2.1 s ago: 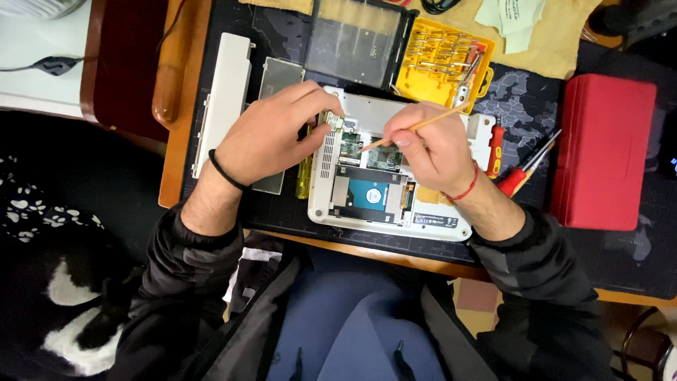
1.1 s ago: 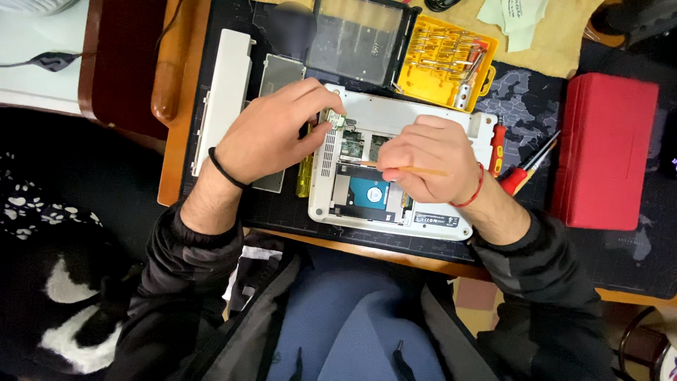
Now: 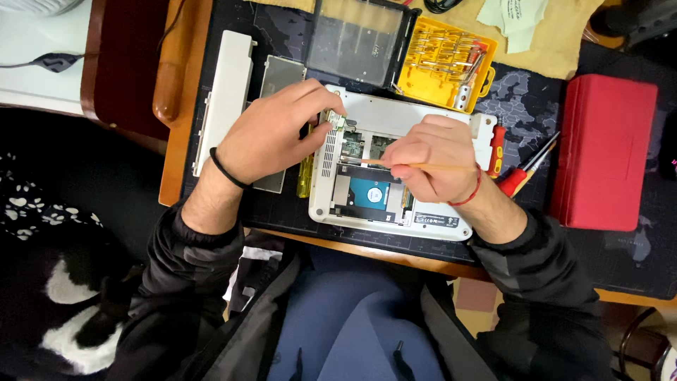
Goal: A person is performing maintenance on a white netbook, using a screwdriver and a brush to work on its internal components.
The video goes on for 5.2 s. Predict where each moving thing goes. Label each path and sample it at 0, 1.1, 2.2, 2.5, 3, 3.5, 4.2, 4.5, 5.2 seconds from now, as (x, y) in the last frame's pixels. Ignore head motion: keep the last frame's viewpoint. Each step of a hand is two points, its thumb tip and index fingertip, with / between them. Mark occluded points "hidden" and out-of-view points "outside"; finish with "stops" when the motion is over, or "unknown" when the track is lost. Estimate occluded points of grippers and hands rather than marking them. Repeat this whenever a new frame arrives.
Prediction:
thin wooden paintbrush: (410, 165) (414, 157) (402, 162) (418, 153) (386, 166) (413, 140) (417, 137) (413, 139) (438, 121)
small wireless card: (335, 120) (337, 121) (336, 121) (336, 121) (336, 121) (337, 120) (337, 123) (342, 128) (345, 148)
left hand: (322, 125)/(340, 112) (323, 124)/(341, 113) (323, 124)/(341, 115) (324, 125)/(340, 114) (323, 124)/(339, 114) (323, 123)/(341, 114) (325, 128)/(341, 117) (329, 132)/(346, 123) (335, 151)/(339, 139)
right hand: (395, 169)/(387, 165) (400, 159)/(389, 159) (391, 165)/(380, 163) (403, 159)/(391, 152) (376, 170)/(366, 156) (395, 146)/(380, 147) (406, 144)/(394, 140) (405, 141)/(394, 144) (429, 121)/(410, 126)

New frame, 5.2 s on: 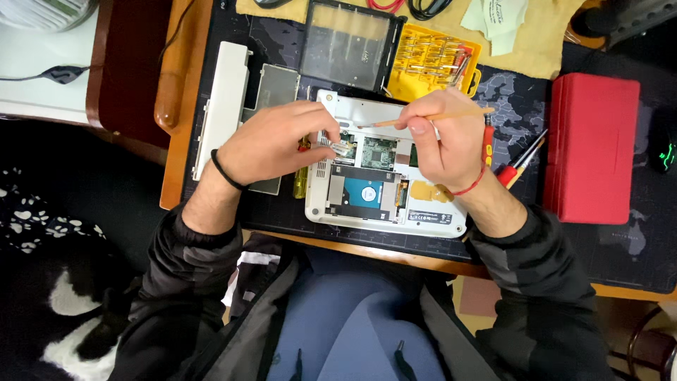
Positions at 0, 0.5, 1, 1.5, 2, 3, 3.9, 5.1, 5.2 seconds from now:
thin wooden paintbrush: (425, 119) (405, 129) (424, 135) (412, 130) (401, 131) (481, 114) (431, 191) (439, 163) (457, 157)
left hand: (330, 152)/(333, 140) (342, 156)/(338, 148) (335, 119)/(337, 115) (327, 104)/(329, 101) (324, 101)/(326, 102) (332, 116)/(305, 127) (326, 107)/(336, 106) stops
right hand: (416, 119)/(400, 125) (398, 128)/(388, 136) (413, 136)/(405, 137) (406, 132)/(388, 126) (397, 131)/(381, 127) (468, 114)/(455, 116) (423, 185)/(414, 181) (435, 159)/(422, 161) (440, 154)/(428, 156)

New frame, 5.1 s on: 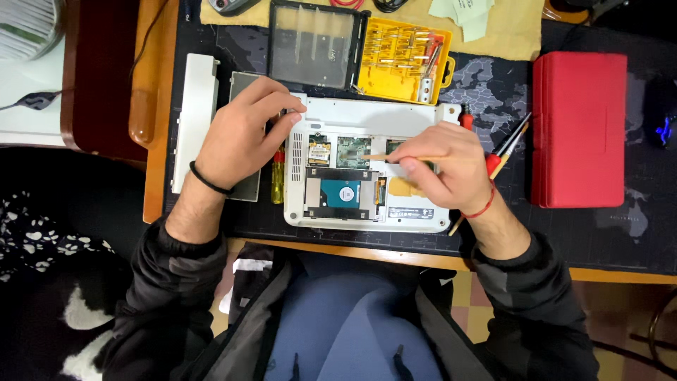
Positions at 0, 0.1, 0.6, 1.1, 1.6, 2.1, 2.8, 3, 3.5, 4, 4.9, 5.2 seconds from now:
thin wooden paintbrush: (408, 159) (426, 151) (428, 133) (428, 133) (431, 134) (434, 132) (435, 133) (437, 134) (437, 135) (436, 126) (429, 132) (426, 136)
right hand: (404, 155)/(392, 158) (409, 150)/(398, 152) (415, 131)/(398, 143) (412, 130)/(398, 139) (418, 130)/(403, 136) (420, 129)/(405, 136) (421, 129)/(406, 136) (424, 129)/(408, 136) (421, 131)/(407, 140) (422, 123)/(411, 129) (413, 130)/(402, 134) (408, 132)/(397, 139)

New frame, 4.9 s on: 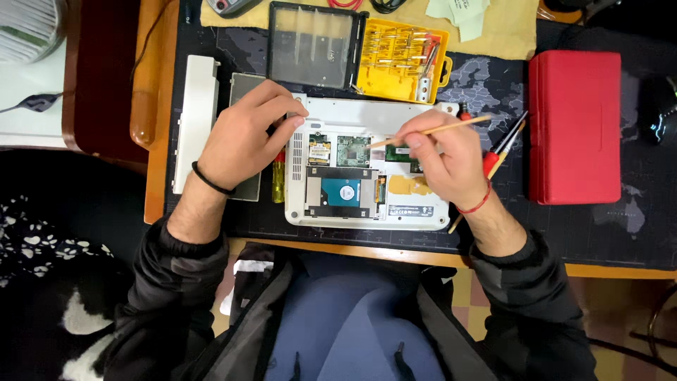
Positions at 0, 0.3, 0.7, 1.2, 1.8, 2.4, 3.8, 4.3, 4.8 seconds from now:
thin wooden paintbrush: (428, 131) (425, 135) (434, 133) (426, 143) (395, 166) (388, 185) (414, 154) (418, 124) (427, 138)
left hand: (297, 115)/(305, 114) (297, 115)/(305, 113) (298, 114)/(306, 113) (295, 108)/(304, 109) (323, 91)/(327, 97) (317, 109)/(320, 113) stops
right hand: (413, 129)/(402, 133) (409, 132)/(397, 138) (418, 130)/(405, 135) (414, 143)/(405, 141) (387, 167)/(380, 155) (375, 184)/(378, 173) (400, 153)/(390, 156) (405, 124)/(395, 140) (409, 138)/(398, 149)

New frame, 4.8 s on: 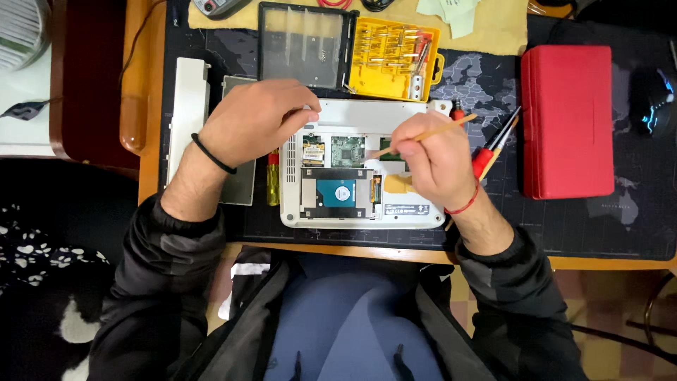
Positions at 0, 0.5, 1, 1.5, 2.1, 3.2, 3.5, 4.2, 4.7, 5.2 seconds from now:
thin wooden paintbrush: (421, 137) (403, 150) (385, 165) (411, 130) (425, 122) (426, 160) (406, 162) (374, 159) (363, 158) (362, 165)
right hand: (403, 137)/(393, 148) (387, 155)/(379, 150) (375, 168)/(371, 159) (395, 132)/(386, 148) (410, 124)/(397, 139) (411, 163)/(401, 162) (398, 166)/(392, 166) (361, 165)/(361, 163) (352, 159)/(345, 161) (350, 167)/(344, 166)

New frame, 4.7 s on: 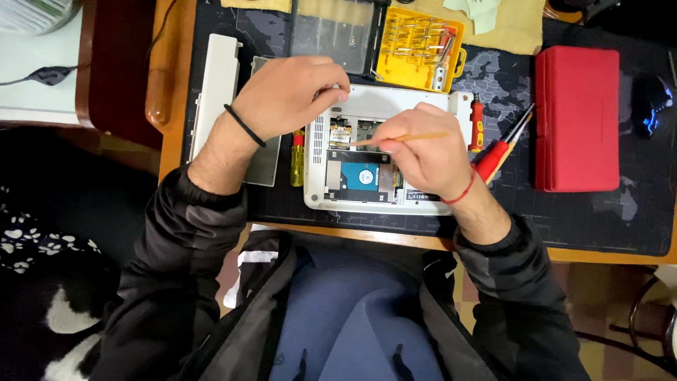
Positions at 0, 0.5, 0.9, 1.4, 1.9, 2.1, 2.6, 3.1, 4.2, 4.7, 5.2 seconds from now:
thin wooden paintbrush: (396, 139) (394, 146) (407, 141) (390, 147) (399, 144) (398, 144) (405, 139) (411, 141) (398, 148) (399, 145) (410, 136)
left hand: (342, 89)/(339, 95) (340, 88)/(339, 94) (341, 88)/(340, 93) (340, 87)/(339, 93) (340, 86)/(337, 94) (339, 87)/(336, 94) (340, 87)/(337, 91) (334, 85)/(332, 91) (311, 159)/(319, 141) stops
right hand: (386, 139)/(376, 143) (384, 146)/(374, 148) (394, 142)/(382, 143) (382, 147)/(373, 151) (388, 143)/(372, 147) (394, 145)/(371, 143) (400, 140)/(380, 142) (408, 139)/(391, 141) (393, 146)/(381, 149) (395, 143)/(380, 146) (402, 135)/(388, 138)

